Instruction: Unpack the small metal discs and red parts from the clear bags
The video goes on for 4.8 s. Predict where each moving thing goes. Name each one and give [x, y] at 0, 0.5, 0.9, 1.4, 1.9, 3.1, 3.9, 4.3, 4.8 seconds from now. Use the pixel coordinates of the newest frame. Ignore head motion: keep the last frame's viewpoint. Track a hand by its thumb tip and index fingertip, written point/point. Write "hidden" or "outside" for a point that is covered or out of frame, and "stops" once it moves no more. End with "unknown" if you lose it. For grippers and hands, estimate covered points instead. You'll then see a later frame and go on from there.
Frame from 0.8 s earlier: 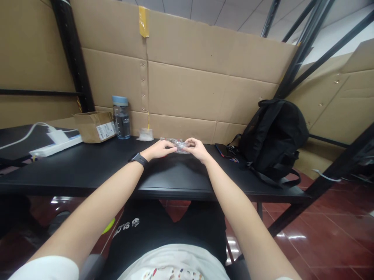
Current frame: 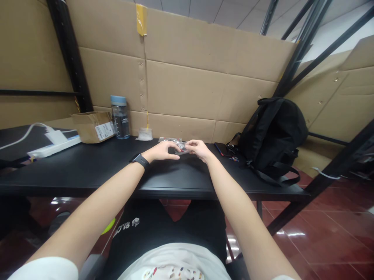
clear plastic bag: [182, 147] [185, 149] [186, 152] [185, 148] [182, 141] [147, 136] hidden hidden hidden
small metal disc: hidden hidden hidden [184, 160] [184, 160] [184, 160] [185, 143] stops
left hand: [180, 158]/[182, 152] [177, 164]/[183, 156] [176, 159]/[181, 152] [177, 151]/[181, 144] [180, 150]/[184, 149] [151, 143]/[149, 141] [183, 146]/[183, 145] [183, 149]/[184, 149] [183, 148]/[183, 148]
right hand: [184, 146]/[186, 146] [188, 143]/[192, 144] [187, 144]/[191, 145] [187, 144]/[189, 143] [183, 145]/[186, 143] [183, 159]/[182, 158] [184, 144]/[186, 142] [185, 145]/[186, 143] [185, 155]/[181, 141]

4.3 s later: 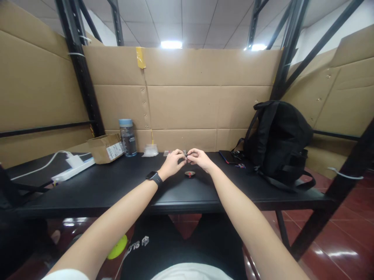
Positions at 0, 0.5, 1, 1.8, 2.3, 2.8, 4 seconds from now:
small metal disc: [186, 156] [185, 157] [189, 165] [185, 159] [184, 160] [185, 160] [205, 166]
left hand: [186, 161]/[187, 161] [186, 159]/[186, 160] [188, 174]/[190, 172] [184, 155]/[182, 158] [186, 162]/[184, 160] [184, 165]/[183, 164] [167, 166]/[170, 163]
right hand: [187, 157]/[188, 155] [188, 167]/[183, 153] [192, 167]/[187, 164] [181, 164]/[178, 155] [182, 157]/[179, 156] [185, 168]/[182, 162] [205, 164]/[203, 162]

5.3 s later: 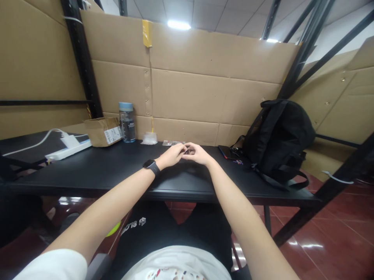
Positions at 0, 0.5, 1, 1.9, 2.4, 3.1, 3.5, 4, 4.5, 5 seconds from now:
small metal disc: [186, 151] [183, 149] [206, 153] [203, 158] stops
left hand: [184, 152]/[186, 154] [177, 146]/[178, 147] [167, 152]/[165, 154] [173, 155]/[170, 154] [171, 154]/[169, 153] [173, 154]/[170, 156] [174, 154]/[170, 156] [174, 155]/[171, 153] stops
right hand: [183, 159]/[182, 148] [185, 153]/[185, 151] [209, 149]/[204, 146] [202, 155]/[199, 153] [177, 157]/[179, 152] [179, 151]/[183, 145] [179, 151]/[181, 144] [180, 151]/[181, 148] [179, 151]/[182, 147] [181, 151]/[183, 145]

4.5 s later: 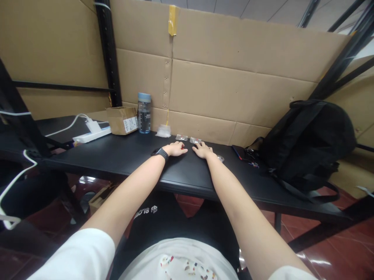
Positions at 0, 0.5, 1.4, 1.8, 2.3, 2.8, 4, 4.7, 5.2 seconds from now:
clear plastic bag: [195, 141] [197, 143] [198, 148] [200, 143] [197, 139] [180, 134] hidden hidden hidden
small metal disc: hidden hidden [198, 151] [195, 154] [195, 154] [195, 154] [193, 144] [195, 142] [208, 139]
left hand: [188, 151]/[184, 147] [188, 151]/[184, 147] [186, 149]/[183, 149] [192, 149]/[198, 138] [194, 145]/[198, 148] [181, 137]/[186, 139] [183, 142]/[186, 141] [189, 144]/[188, 147] [186, 152]/[191, 151]
right hand: [193, 147]/[195, 143] [195, 147]/[197, 141] [202, 138]/[202, 142] [206, 132]/[206, 136] [198, 138]/[198, 138] [196, 140]/[194, 137] [191, 150]/[193, 142] [195, 144]/[195, 138] [200, 141]/[202, 138]

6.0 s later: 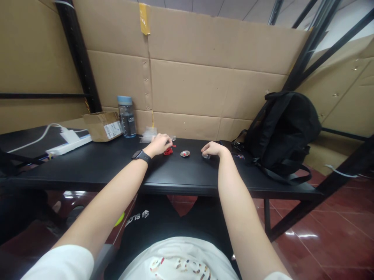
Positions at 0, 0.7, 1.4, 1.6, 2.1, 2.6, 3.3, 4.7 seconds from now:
small metal disc: [185, 154] [183, 149] [184, 150] [185, 150] [187, 148] [188, 149] [203, 147] hidden
small red part: hidden [184, 153] hidden hidden hidden hidden [180, 145] [170, 150]
left hand: [172, 145]/[171, 146] [177, 145]/[176, 148] [181, 149]/[179, 151] [182, 150]/[180, 152] [185, 152]/[185, 152] [189, 154]/[187, 156] [178, 147]/[176, 148] [170, 152]/[167, 146]
right hand: [204, 156]/[202, 152] [185, 150]/[183, 149] [183, 146]/[180, 147] [184, 147]/[181, 148] [188, 147]/[186, 148] [188, 147]/[186, 147] [200, 144]/[198, 144] [199, 151]/[200, 150]

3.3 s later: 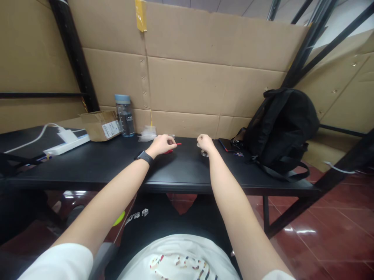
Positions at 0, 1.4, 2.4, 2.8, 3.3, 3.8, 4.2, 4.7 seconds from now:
clear plastic bag: [168, 137] [168, 137] [168, 137] [168, 137] [172, 136] [179, 143] [184, 146] [186, 142]
small red part: [178, 144] [169, 149] hidden hidden hidden hidden hidden hidden
left hand: [176, 146]/[175, 147] [169, 150]/[166, 145] [170, 150]/[169, 148] [168, 142]/[169, 140] [165, 133]/[165, 129] [169, 139]/[171, 136] [177, 150]/[180, 146] [182, 155]/[186, 154]
right hand: [199, 142]/[196, 143] [198, 149]/[199, 149] [191, 145]/[196, 142] [182, 148]/[179, 142] [172, 145]/[170, 139] [182, 149]/[178, 144] [186, 141]/[184, 140] [190, 134]/[187, 131]

